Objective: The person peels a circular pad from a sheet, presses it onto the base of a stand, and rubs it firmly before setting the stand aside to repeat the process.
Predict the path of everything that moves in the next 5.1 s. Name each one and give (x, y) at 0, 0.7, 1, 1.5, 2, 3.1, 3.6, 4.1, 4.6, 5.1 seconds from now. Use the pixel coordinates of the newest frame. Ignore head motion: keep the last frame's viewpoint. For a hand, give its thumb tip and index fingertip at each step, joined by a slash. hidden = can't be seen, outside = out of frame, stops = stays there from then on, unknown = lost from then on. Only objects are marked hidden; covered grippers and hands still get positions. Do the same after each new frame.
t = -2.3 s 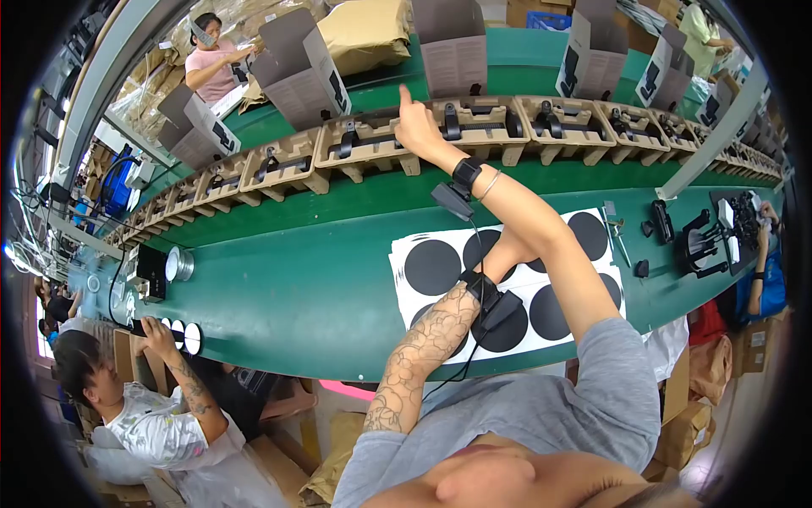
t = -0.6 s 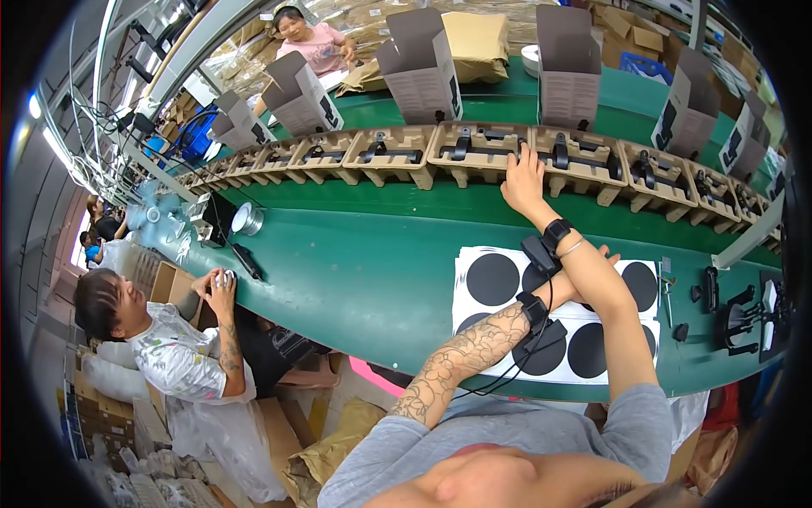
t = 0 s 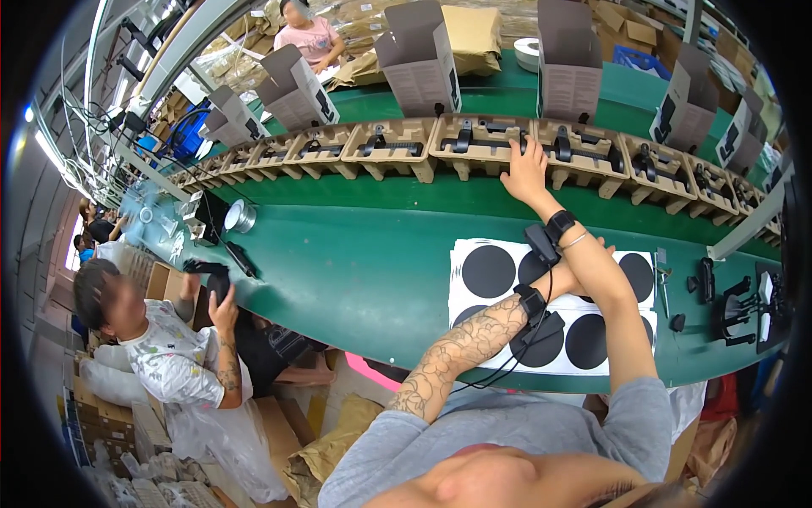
black circular pad: (636, 277) (636, 277) (636, 277) (609, 397) (637, 396) (534, 447) (432, 459) (463, 457) (507, 449) (525, 430)
black round-base stand: hidden hidden hidden hidden hidden (267, 397) outside outside outside outside
left hand: (602, 290)/(612, 249) (547, 420)/(568, 407) (545, 463)/(554, 449) (565, 495)/(581, 443) (581, 483)/(596, 431) (282, 413)/(250, 379) outside outside outside outside
right hand: (509, 173)/(514, 141) (580, 475)/(589, 457) (573, 501)/(571, 488) (604, 491)/(600, 475) (643, 484)/(647, 480) outside outside outside outside outside

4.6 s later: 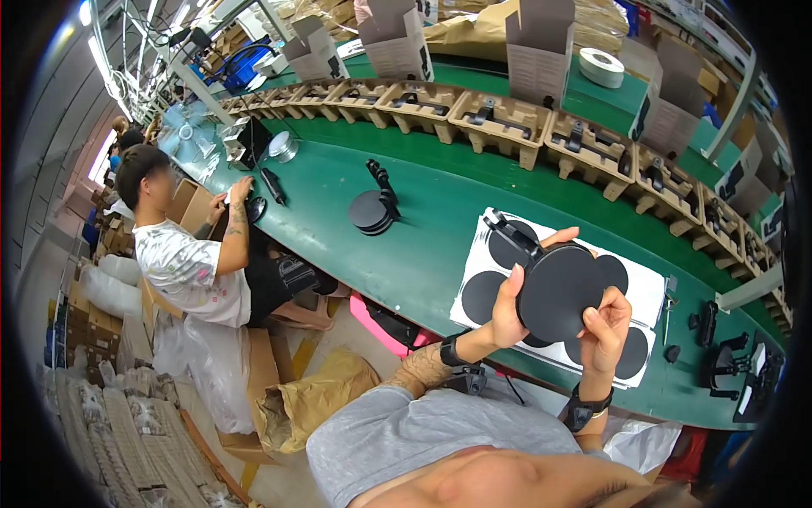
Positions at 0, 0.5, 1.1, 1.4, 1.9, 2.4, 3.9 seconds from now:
black circular pad: (561, 293) (567, 264) (587, 240) (585, 236) (580, 239) (557, 214) (547, 236)
black round-base stand: (554, 287) (560, 246) (581, 204) (578, 199) (570, 206) (545, 186) (546, 245)
left hand: (514, 262)/(572, 229) (545, 247)/(583, 209) (576, 221)/(596, 207) (578, 225)/(594, 204) (573, 241)/(591, 210) (547, 209)/(558, 195) (540, 258)/(545, 248)
right hand: (587, 311)/(596, 313) (590, 283)/(602, 288) (604, 264)/(614, 269) (601, 261)/(609, 266) (590, 262)/(600, 268) (566, 275)/(585, 250) (564, 251)/(571, 238)

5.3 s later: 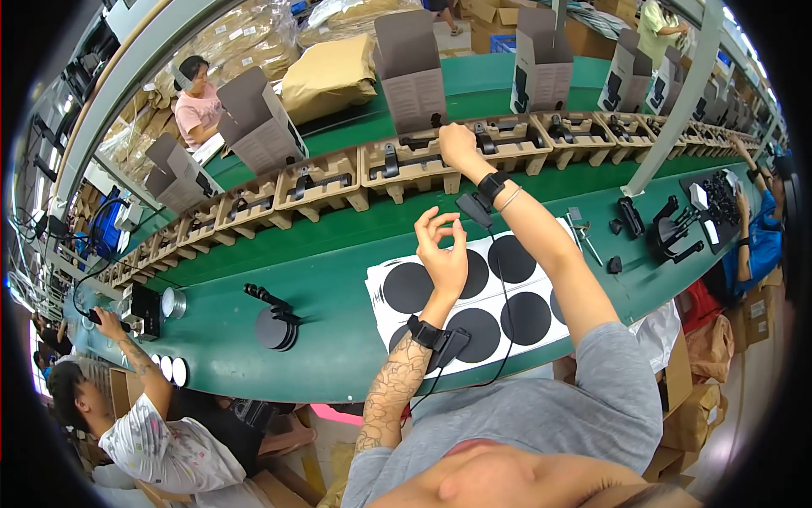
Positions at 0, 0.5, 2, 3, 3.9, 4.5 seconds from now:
black circular pad: (467, 273) (467, 273) (426, 288) (454, 228) (410, 279) (348, 329)
black round-base stand: hidden hidden hidden hidden (269, 333) (304, 341)
left hand: (457, 223)/(437, 209) (422, 224)/(405, 211) (386, 328)/(365, 284) (309, 321)/(278, 294) (242, 340)/(257, 302) (271, 340)/(321, 274)
right hand: (442, 143)/(449, 142) (453, 188)/(446, 180) (416, 289)/(404, 283) (472, 215)/(472, 209) (430, 264)/(432, 258) (389, 320)/(396, 317)

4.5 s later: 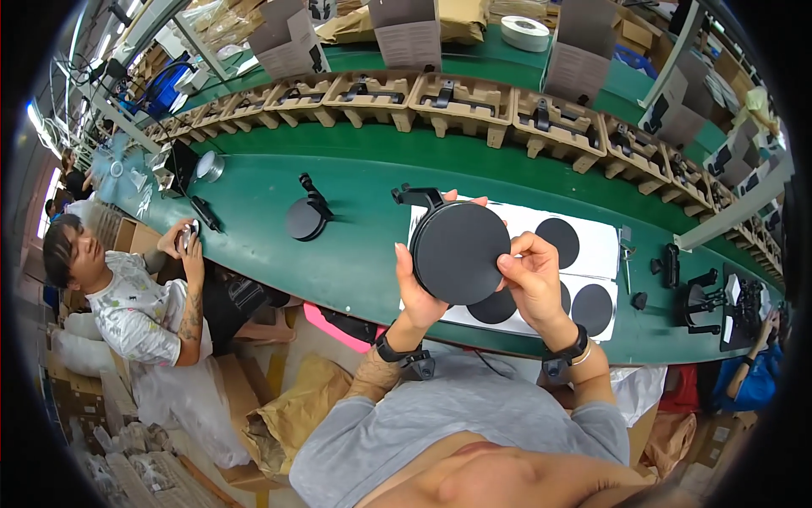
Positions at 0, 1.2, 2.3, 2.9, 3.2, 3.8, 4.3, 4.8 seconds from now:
black circular pad: (462, 253) (420, 245) hidden hidden (487, 126) stops
black circular pad: (492, 304) (492, 304) (492, 304) (492, 304) (492, 304) (414, 297) (470, 271) (412, 255)
black round-base stand: (454, 248) (413, 240) (466, 109) (458, 122) (449, 124) stops
black round-base stand: hidden (249, 228) (249, 228) (249, 228) (249, 228) (249, 228) (249, 228) (228, 226)
left hand: (387, 237)/(454, 192) (366, 246)/(414, 192) (428, 250)/(433, 237) (412, 247)/(420, 237) (394, 246)/(405, 234) (366, 266)/(350, 242) (206, 237)/(188, 228) (241, 243)/(237, 196)
right hand: (501, 258)/(507, 257) (459, 267)/(488, 242) (508, 114)/(512, 104) (495, 134)/(504, 123) (492, 142)/(501, 133) (411, 289)/(401, 276) (492, 268)/(500, 270) (426, 259)/(441, 254)

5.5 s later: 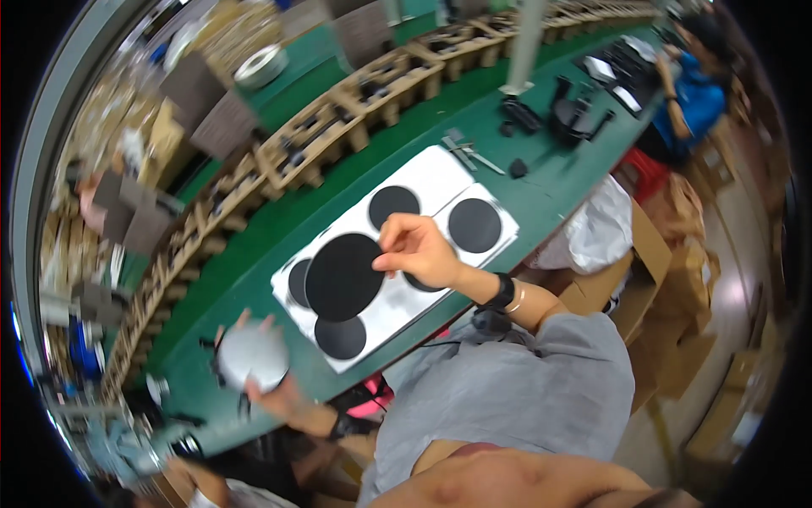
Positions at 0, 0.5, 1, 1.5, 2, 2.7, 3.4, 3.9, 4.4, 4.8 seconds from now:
black circular pad: (344, 276) (295, 309) (278, 332) (285, 323) (275, 296) hidden hidden hidden (231, 202) (231, 202)
black circular pad: (426, 271) (426, 271) (426, 271) (426, 271) (426, 271) (426, 271) (426, 271) (426, 271) (426, 271) (371, 308)
black round-base stand: (251, 357) (332, 286) (308, 313) (304, 314) (256, 321) (232, 185) (226, 212) (218, 217) stops
black round-base stand: hidden hidden hidden hidden hidden hidden hidden hidden (211, 379) (197, 429)
left hand: (248, 382)/(233, 332) (307, 325)/(315, 232) (311, 337)/(307, 244) (342, 314)/(297, 253) (318, 291)/(299, 265) (322, 289)/(322, 275) (311, 295)/(311, 282) (213, 405)/(197, 406) (228, 389)/(198, 363) (201, 414)/(186, 429)
right hand: (376, 266)/(387, 252) (395, 254)/(407, 243) (385, 272)/(398, 258) (363, 271)/(376, 256) (338, 271)/(320, 260) (260, 146)/(258, 143) (274, 161)/(276, 157) (280, 150)/(279, 145) (353, 300)/(336, 303) (348, 314)/(337, 314)

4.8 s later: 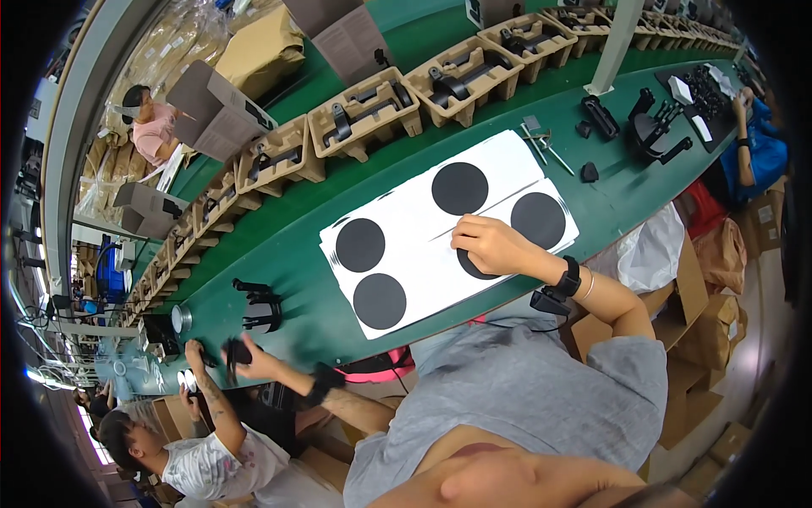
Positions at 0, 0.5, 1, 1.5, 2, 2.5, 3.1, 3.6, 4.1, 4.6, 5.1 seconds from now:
black circular pad: (481, 254) (474, 263) (498, 229) (368, 291) (321, 314) (309, 318) (277, 314) (282, 139) (282, 145) (283, 151) (283, 157)
black round-base stand: (236, 354) (355, 299) (340, 298) (358, 279) (346, 294) (334, 302) (307, 298) (285, 134) (292, 145) (293, 160) (262, 184)
black round-base stand: hidden hidden hidden hidden hidden hidden hidden (220, 342) (220, 342) (220, 342) (205, 350)
left hand: (246, 337)/(223, 352) (353, 320)/(328, 279) (326, 313)/(319, 276) (309, 300)/(335, 226) (313, 319)/(336, 229) (343, 317)/(330, 236) (313, 307)/(292, 251) (347, 304)/(347, 259) (268, 354)/(261, 343) (253, 343)/(216, 338) (243, 344)/(217, 324)
right hand: (470, 249)/(460, 247) (482, 246)/(468, 250) (510, 221)/(507, 216) (438, 263)/(450, 247) (425, 268)/(439, 253) (409, 274)/(423, 261) (384, 306)/(361, 305) (302, 112)/(303, 97) (314, 106)/(314, 105) (316, 135)/(319, 130) (324, 274)/(302, 262)

